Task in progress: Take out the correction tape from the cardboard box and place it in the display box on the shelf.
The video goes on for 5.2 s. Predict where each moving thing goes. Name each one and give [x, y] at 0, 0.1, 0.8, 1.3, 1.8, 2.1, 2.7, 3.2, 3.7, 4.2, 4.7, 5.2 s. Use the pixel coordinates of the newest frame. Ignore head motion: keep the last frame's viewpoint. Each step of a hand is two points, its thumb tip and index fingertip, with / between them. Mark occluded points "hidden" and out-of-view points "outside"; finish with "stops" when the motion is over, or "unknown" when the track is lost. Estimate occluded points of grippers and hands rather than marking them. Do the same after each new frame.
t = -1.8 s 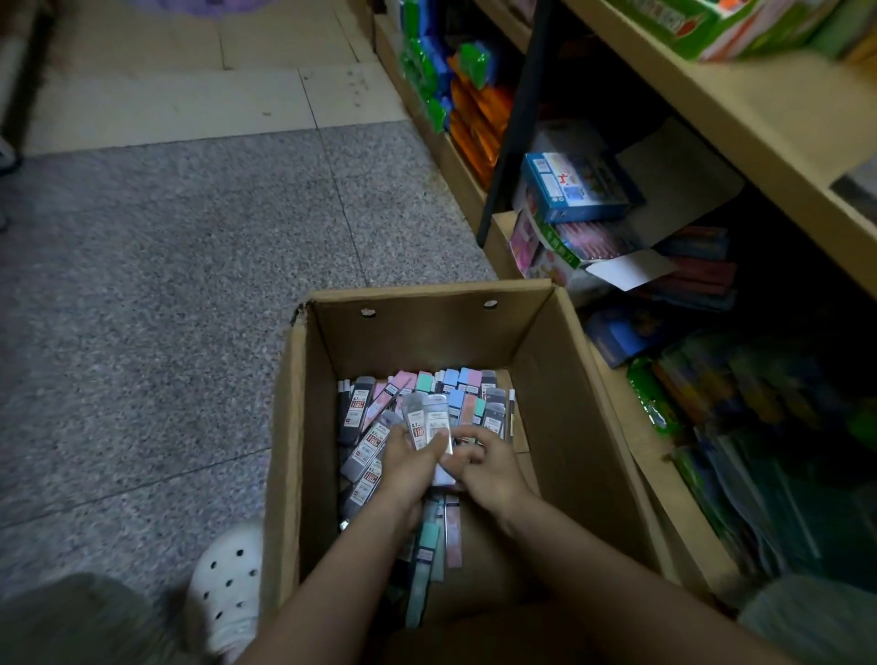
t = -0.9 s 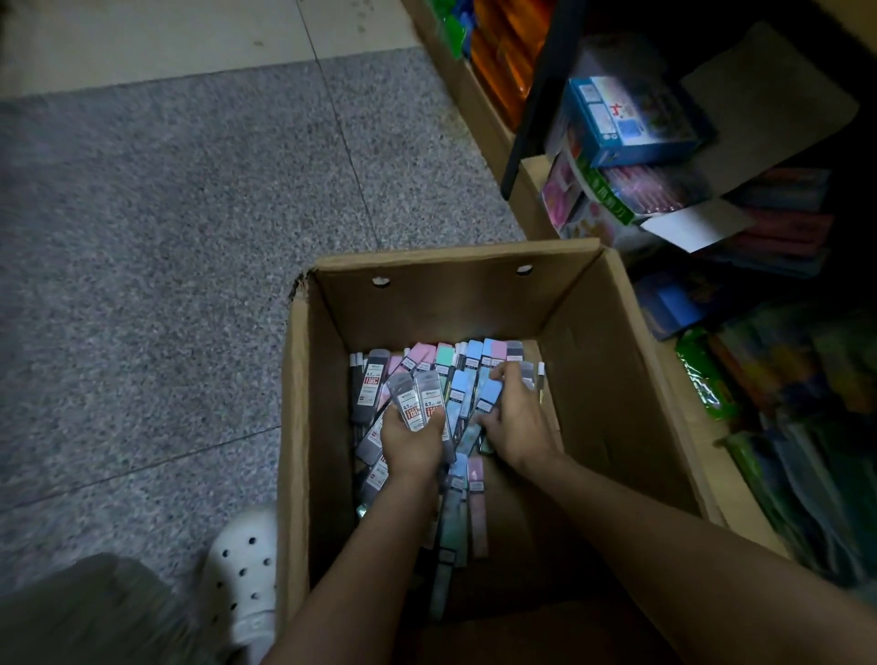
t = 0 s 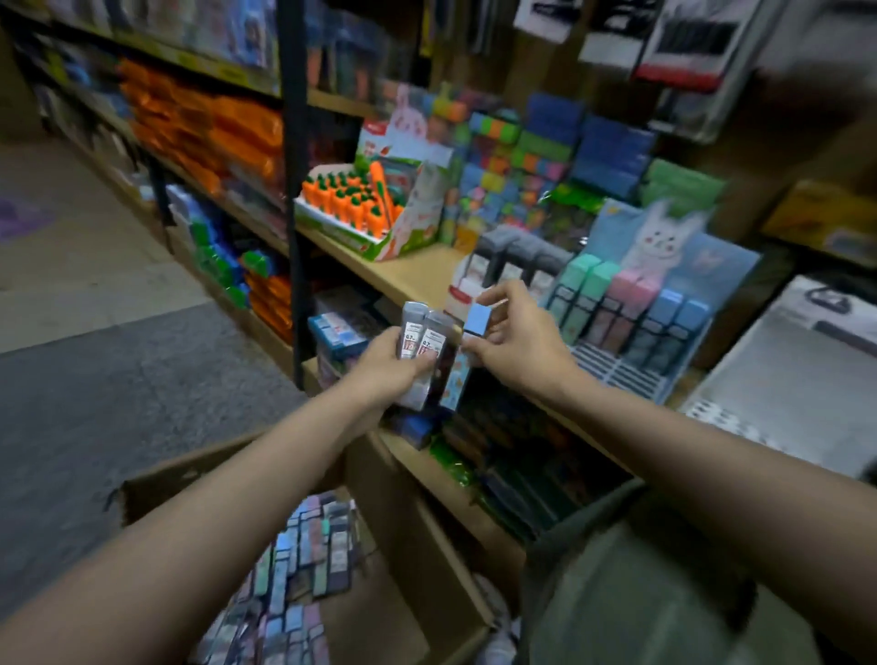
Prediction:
gray case with white label: [411, 343] [449, 337] [517, 334] [518, 336] [530, 340] [531, 339] [447, 300] [455, 300] [495, 297] [546, 254] [525, 272] hidden
gray case with white label: [430, 351] [467, 346] [537, 344] [539, 347] [552, 354] [552, 350] [521, 255] [505, 277] stops
blue-capped slim case: [463, 357] [503, 343] [676, 334] [669, 341] hidden hidden hidden hidden hidden hidden hidden hidden
left hand: [435, 354]/[429, 342] [471, 348]/[469, 336] [542, 348]/[546, 332] [545, 351]/[545, 333] [558, 357]/[559, 338] [556, 354]/[556, 330] [450, 288]/[450, 281] [461, 304]/[460, 280] [501, 307]/[505, 280] [498, 340]/[499, 287] [483, 338]/[495, 287] [459, 361]/[470, 333]
right hand: [460, 335]/[480, 307] [499, 318]/[525, 291] [682, 317]/[699, 296] [679, 327]/[691, 307] [628, 310]/[634, 295] [566, 329]/[571, 307] [538, 225]/[550, 218] [514, 259]/[525, 246] [498, 269]/[507, 257] [557, 222]/[561, 209] [508, 257]/[517, 244] [514, 284]/[509, 276]

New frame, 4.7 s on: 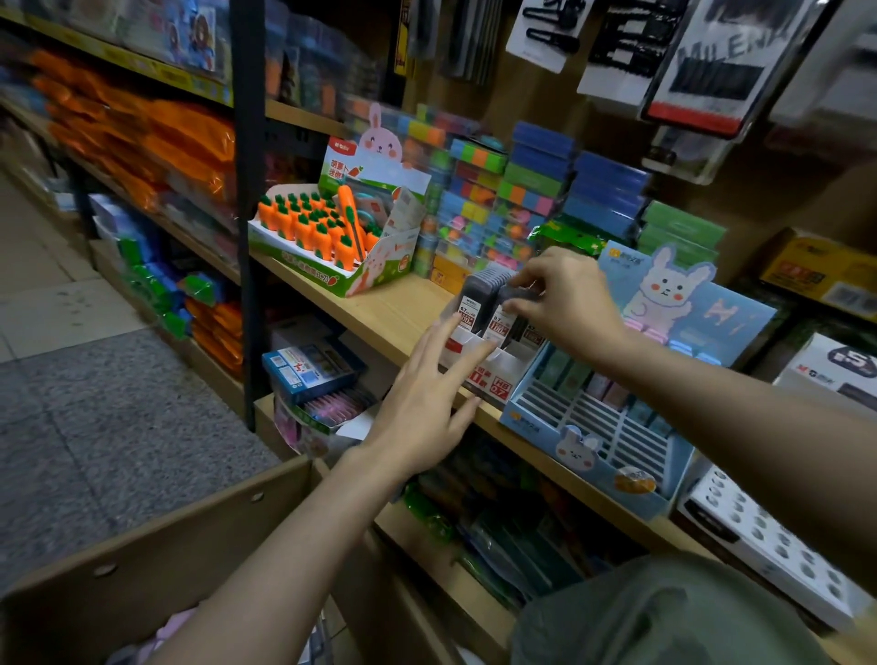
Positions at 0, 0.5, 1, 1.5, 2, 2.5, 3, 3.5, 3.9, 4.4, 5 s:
green-capped slim case: hidden hidden hidden outside outside outside outside outside outside [355, 517] [528, 412]
blue-capped slim case: hidden hidden hidden hidden hidden hidden hidden hidden outside [338, 523] [494, 420]
pink-capped slim case: hidden hidden hidden hidden hidden hidden outside outside [230, 664] [325, 449] [465, 349]
gray case with white label: hidden hidden hidden outside outside outside outside outside outside [315, 518] [459, 426]
left hand: [477, 394]/[492, 336] [455, 428]/[466, 393] outside outside outside outside outside outside outside [340, 499]/[345, 475] [485, 407]/[489, 386]
right hand: [504, 301]/[512, 286] [520, 339]/[515, 330] [317, 633]/[312, 635] outside outside outside outside outside [306, 659]/[308, 655] [358, 471]/[357, 468] [536, 361]/[532, 350]

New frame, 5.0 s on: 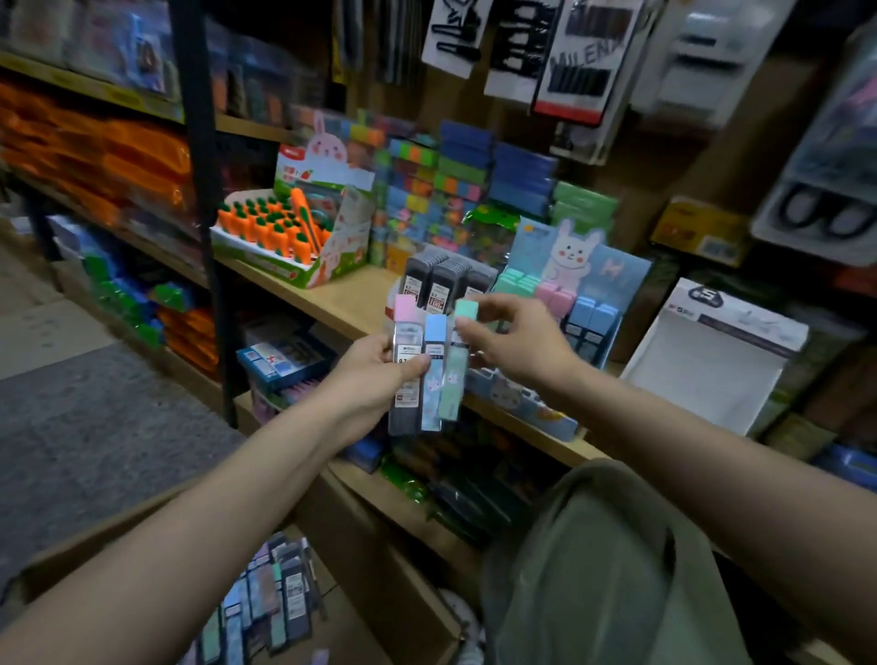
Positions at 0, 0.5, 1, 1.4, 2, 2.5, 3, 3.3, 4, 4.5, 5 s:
green-capped slim case: [458, 361] [517, 309] [489, 315] [487, 314] [508, 320] stops
blue-capped slim case: [434, 373] [454, 354] [437, 351] [445, 355] [560, 313] [572, 332] [569, 337] [567, 340] [561, 345] stops
pink-capped slim case: [406, 317] [421, 302] [398, 300] [409, 302] [428, 298] [467, 320] [480, 330] [489, 326] [542, 311] [529, 315] [521, 322]
gray case with white label: [406, 380] [430, 361] [412, 359] [420, 362] [435, 360] [452, 370] [458, 380] [464, 378] [429, 356] [443, 354] [454, 351]
left hand: [425, 362]/[429, 346] [447, 342]/[450, 328] [429, 340]/[432, 327] [439, 341]/[440, 330] [452, 333]/[456, 322] [468, 344]/[471, 334] [478, 352]/[485, 346] [482, 350]/[491, 343] [447, 351]/[445, 324] [454, 358]/[455, 332] [462, 355]/[461, 331]
right hand: [458, 318]/[456, 310] [523, 277]/[533, 266] [492, 290]/[501, 278] [491, 283]/[497, 266] [567, 286]/[575, 267] [582, 309]/[589, 295] [572, 324]/[584, 295] [492, 323]/[495, 303] [552, 290]/[554, 277] [534, 296]/[541, 285] [552, 259]/[556, 247]

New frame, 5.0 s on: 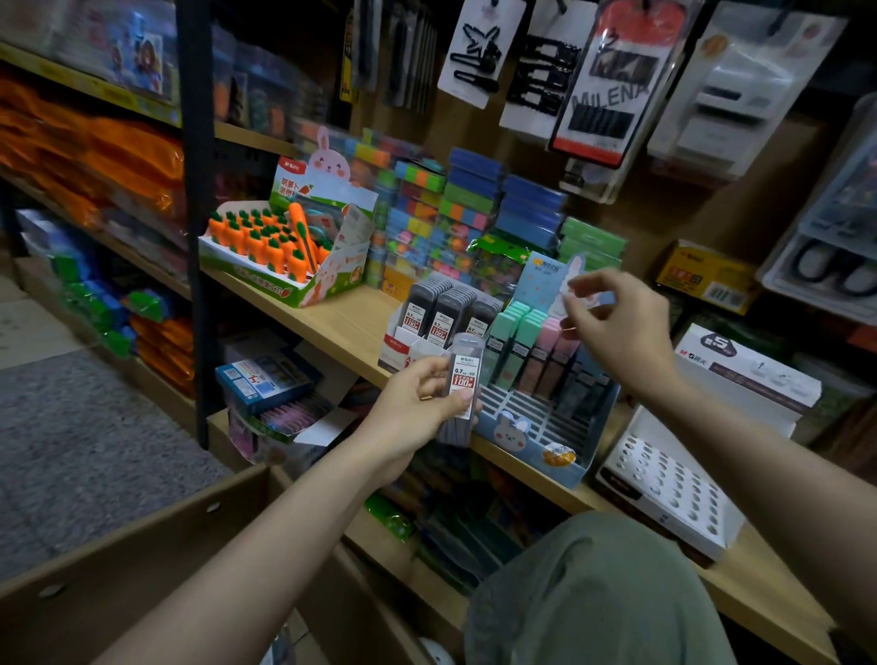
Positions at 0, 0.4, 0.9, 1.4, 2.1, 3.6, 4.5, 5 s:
gray case with white label: [460, 388] [467, 375] [459, 298] [486, 301] [473, 331] stops
blue-capped slim case: hidden hidden hidden hidden hidden outside [289, 511] [451, 413]
pink-capped slim case: hidden hidden hidden hidden hidden outside [283, 516] [424, 409]
gray case with white label: hidden hidden hidden hidden hidden outside [258, 516] [413, 402]
left hand: [468, 393]/[466, 366] [471, 384]/[476, 363] [418, 352]/[375, 315] [424, 354]/[389, 312] [419, 378]/[395, 323] outside [260, 515]/[280, 503] [436, 407]/[444, 403]
right hand: [565, 297]/[569, 285] [478, 346]/[479, 325] [477, 266]/[486, 257] [498, 267]/[506, 262] [484, 275]/[479, 272] outside [289, 499]/[290, 473] [441, 402]/[462, 358]

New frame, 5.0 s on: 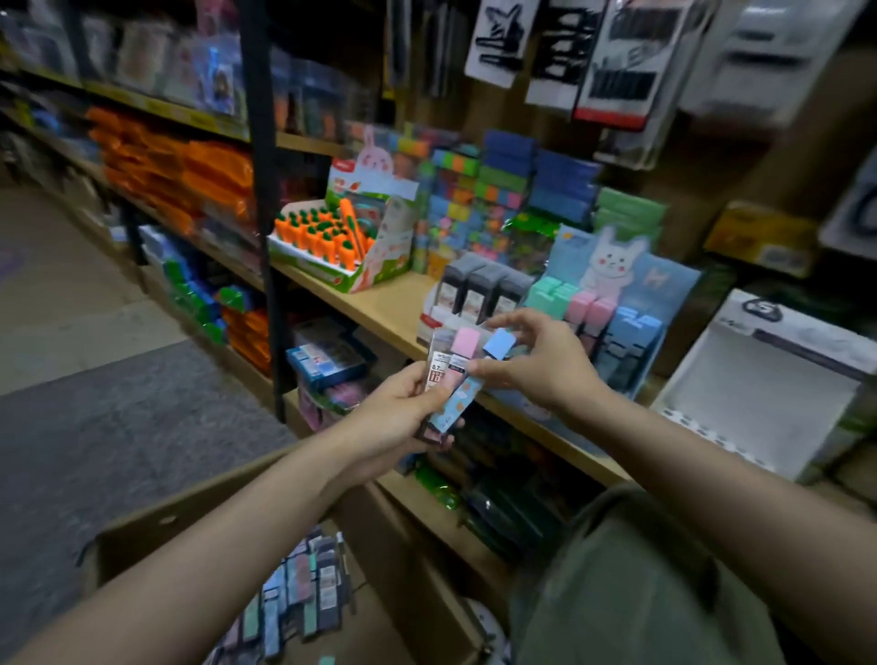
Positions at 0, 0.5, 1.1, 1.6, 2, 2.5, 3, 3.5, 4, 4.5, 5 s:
blue-capped slim case: [473, 380] [635, 323] [611, 332] [633, 345] [627, 354] hidden hidden hidden hidden hidden hidden
pink-capped slim case: [451, 377] [511, 374] [504, 379] [504, 380] [502, 385] [517, 380] [595, 314] [583, 332] [584, 344] hidden hidden
gray case with white label: [437, 369] [496, 363] [488, 367] [489, 369] [487, 372] [501, 369] [477, 369] [484, 370] [487, 373] [485, 368] [491, 337]
left hand: [457, 373]/[466, 371] [516, 365]/[524, 357] [508, 368]/[516, 359] [507, 370]/[515, 362] [507, 375]/[513, 368] [523, 374]/[530, 368] [486, 365]/[491, 343] [489, 372]/[503, 356] [491, 376]/[508, 358] [490, 369]/[503, 353] [490, 348]/[491, 332]
right hand: [461, 369]/[484, 329] [637, 310]/[635, 276] [610, 311]/[607, 287] [642, 329]/[637, 304] [633, 343]/[635, 314] [585, 330]/[591, 305] [600, 286]/[607, 264] [584, 307]/[589, 294] [593, 325]/[601, 302] [536, 306]/[536, 283] [491, 301]/[486, 286]

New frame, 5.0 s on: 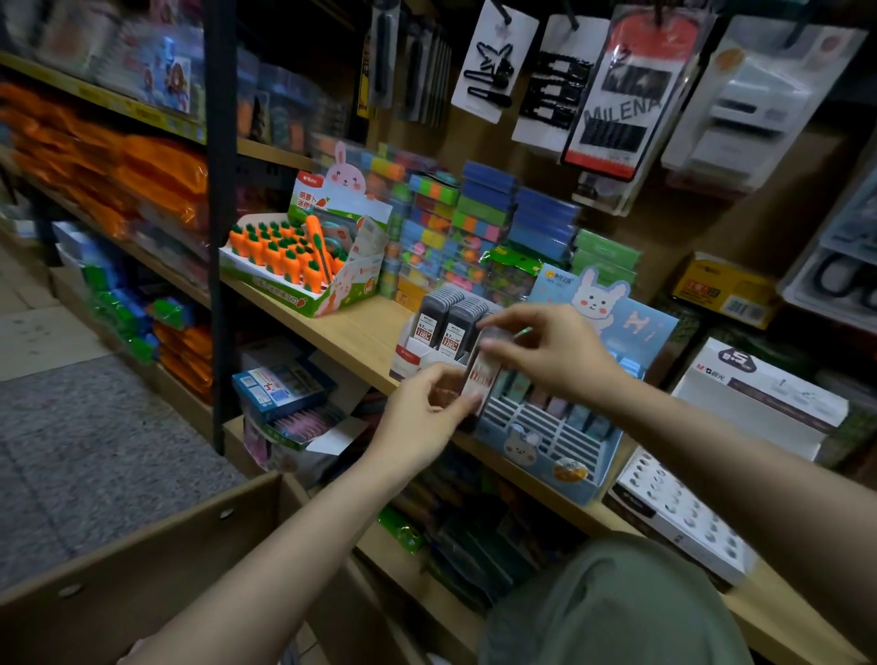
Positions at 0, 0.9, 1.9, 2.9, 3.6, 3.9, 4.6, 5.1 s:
gray case with white label: [480, 378] [456, 328] [452, 338] stops
gray case with white label: hidden hidden hidden outside outside outside outside [215, 534]
gray case with white label: hidden hidden [272, 659] [272, 650] outside outside outside [245, 542]
pink-capped slim case: hidden hidden hidden [228, 612] [228, 612] [228, 612] [248, 611] [274, 527]
left hand: [477, 389]/[477, 372] [442, 371]/[399, 329] [242, 540]/[236, 522] outside outside outside outside [240, 538]/[218, 528]
right hand: [481, 341]/[476, 324] [451, 297]/[457, 277] [296, 504]/[285, 498] outside/[288, 644] outside outside [253, 607]/[258, 562] [270, 524]/[274, 475]

